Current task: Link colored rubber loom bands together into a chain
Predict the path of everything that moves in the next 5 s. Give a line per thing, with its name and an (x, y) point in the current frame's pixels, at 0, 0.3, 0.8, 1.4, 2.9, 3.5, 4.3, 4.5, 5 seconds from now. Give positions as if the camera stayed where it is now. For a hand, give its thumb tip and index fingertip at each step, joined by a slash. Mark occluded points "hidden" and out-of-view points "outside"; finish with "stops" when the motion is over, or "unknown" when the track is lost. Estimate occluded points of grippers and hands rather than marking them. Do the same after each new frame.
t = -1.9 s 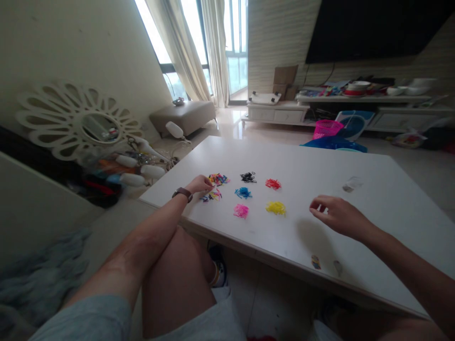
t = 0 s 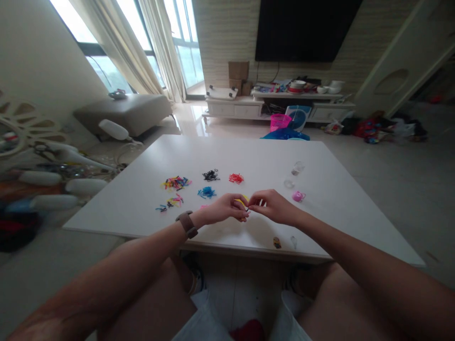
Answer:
black rubber band: (247, 208) (251, 200) (251, 198) (251, 195) (239, 192) (207, 175) hidden hidden hidden
left hand: (250, 215)/(248, 209) (246, 209)/(249, 204) (249, 204)/(247, 202) (246, 198)/(243, 200) (234, 191)/(232, 193) (208, 171)/(207, 174) (253, 186)/(257, 207) (256, 190)/(256, 211) (253, 197)/(254, 199)
right hand: (249, 207)/(249, 211) (256, 197)/(254, 201) (255, 196)/(254, 200) (260, 193)/(260, 196) (265, 187)/(264, 190) (263, 195)/(262, 196) (249, 207)/(246, 209) (250, 210)/(248, 214) (259, 197)/(259, 200)

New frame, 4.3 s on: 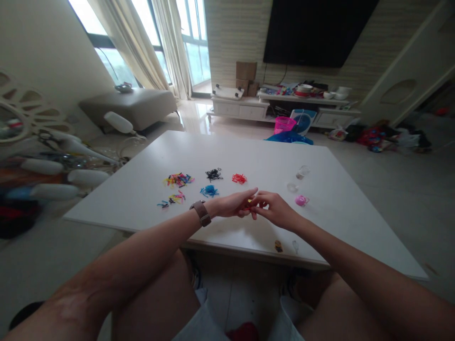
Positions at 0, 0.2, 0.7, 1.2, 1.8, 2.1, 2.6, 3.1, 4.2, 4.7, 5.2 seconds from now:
red rubber band: hidden hidden (260, 198) (257, 198) (243, 178) hidden hidden hidden hidden hidden hidden
left hand: (259, 188)/(261, 209) (261, 192)/(261, 213) (258, 199)/(258, 201) (257, 199)/(254, 201) (217, 184)/(222, 170) (218, 183)/(221, 167) (250, 192)/(248, 180) (252, 192)/(252, 184) (219, 181)/(220, 179) (182, 198)/(182, 194) (185, 189)/(182, 189)
right hand: (253, 208)/(250, 210) (254, 211)/(252, 215) (264, 199)/(263, 202) (262, 202)/(262, 204) (245, 179)/(246, 179) (241, 177)/(243, 179) (246, 199)/(245, 199) (254, 196)/(253, 200) (264, 193)/(263, 194) (266, 194)/(265, 195) (266, 195)/(265, 197)

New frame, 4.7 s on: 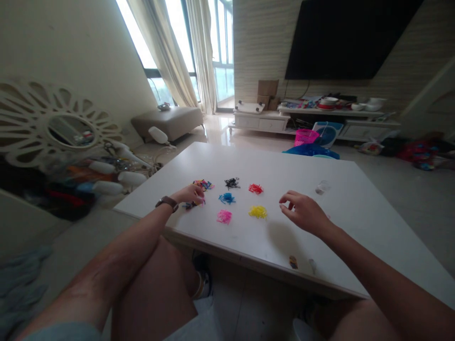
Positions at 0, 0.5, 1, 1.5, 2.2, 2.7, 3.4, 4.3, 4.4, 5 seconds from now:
left hand: (203, 203)/(203, 199) (206, 195)/(203, 195) (206, 192)/(205, 192) (202, 197)/(202, 192) (198, 196)/(197, 191) (201, 192)/(197, 192) (200, 189)/(196, 193) (202, 205)/(205, 203) (203, 205)/(205, 204) (223, 193)/(221, 191)
right hand: (281, 206)/(281, 208) (281, 207)/(281, 209) (281, 208)/(281, 211) (281, 209)/(280, 211) (281, 211)/(282, 213) (281, 211)/(282, 215) (280, 213)/(282, 217) (280, 215)/(282, 220) stops

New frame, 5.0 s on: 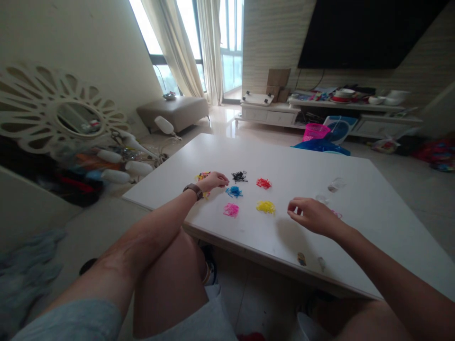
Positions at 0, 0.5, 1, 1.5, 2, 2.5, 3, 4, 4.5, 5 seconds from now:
red rubber band: hidden hidden hidden (278, 202) (269, 181) hidden hidden hidden hidden hidden
pink rubber band: hidden hidden hidden hidden hidden hidden (277, 201) (275, 197) (277, 195) (243, 198)
left hand: (231, 185)/(228, 184) (242, 175)/(239, 174) (269, 206)/(272, 197) (275, 207)/(274, 203) (263, 182)/(266, 182) (274, 201)/(276, 193) (276, 204)/(279, 195) (274, 201)/(273, 198) (275, 199)/(274, 199) (240, 198)/(240, 198)
right hand: (290, 213)/(291, 217) (290, 213)/(291, 217) (281, 207)/(278, 207) (281, 201)/(278, 203) (270, 180)/(269, 181) (273, 199)/(268, 196) (277, 202)/(278, 205) (278, 198)/(279, 200) (281, 196)/(281, 199) (282, 198)/(282, 199)

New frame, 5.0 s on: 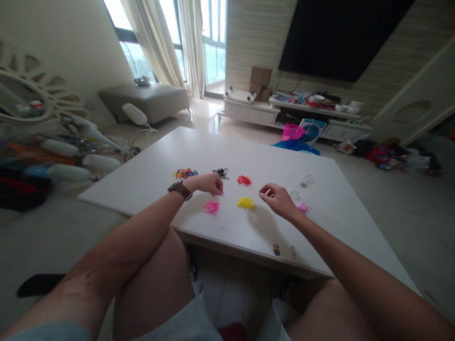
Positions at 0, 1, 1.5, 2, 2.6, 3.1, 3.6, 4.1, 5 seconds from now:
red rubber band: hidden hidden hidden hidden hidden (250, 200) (251, 196) (246, 178) hidden
left hand: (220, 195)/(220, 196) (182, 191)/(183, 189) (186, 191)/(184, 191) (187, 183)/(185, 182) (226, 192)/(226, 192) (251, 203)/(251, 200) (244, 202)/(245, 198) (236, 192)/(236, 187) (244, 189)/(242, 188)
right hand: (260, 194)/(260, 196) (260, 197)/(259, 200) (259, 198)/(259, 201) (259, 198)/(259, 202) (250, 203)/(249, 205) (251, 202)/(249, 204) (254, 197)/(253, 200) (248, 178)/(247, 179) (256, 200)/(254, 202)

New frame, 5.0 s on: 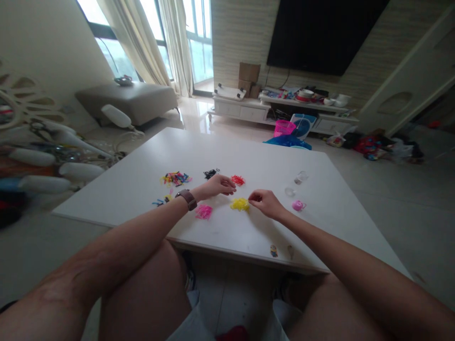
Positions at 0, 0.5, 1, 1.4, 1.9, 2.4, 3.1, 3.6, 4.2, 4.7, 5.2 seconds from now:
black rubber band: hidden hidden hidden hidden hidden hidden hidden hidden (243, 199) (217, 177) hidden
left hand: (237, 191)/(235, 190) (211, 188)/(212, 186) (188, 177)/(186, 177) (172, 190)/(167, 189) (168, 186)/(169, 186) (171, 185)/(169, 186) (176, 184)/(177, 182) (209, 191)/(209, 189) (243, 199)/(242, 197) (206, 172)/(207, 170) (205, 177)/(208, 174)
right hand: (250, 201)/(248, 203) (251, 200)/(249, 200) (258, 199)/(255, 199) (260, 197)/(257, 198) (261, 198)/(259, 200) (262, 199)/(260, 202) (262, 200)/(260, 204) (254, 203)/(253, 206) (245, 200)/(243, 201) (219, 177)/(219, 178) (209, 178)/(208, 179)

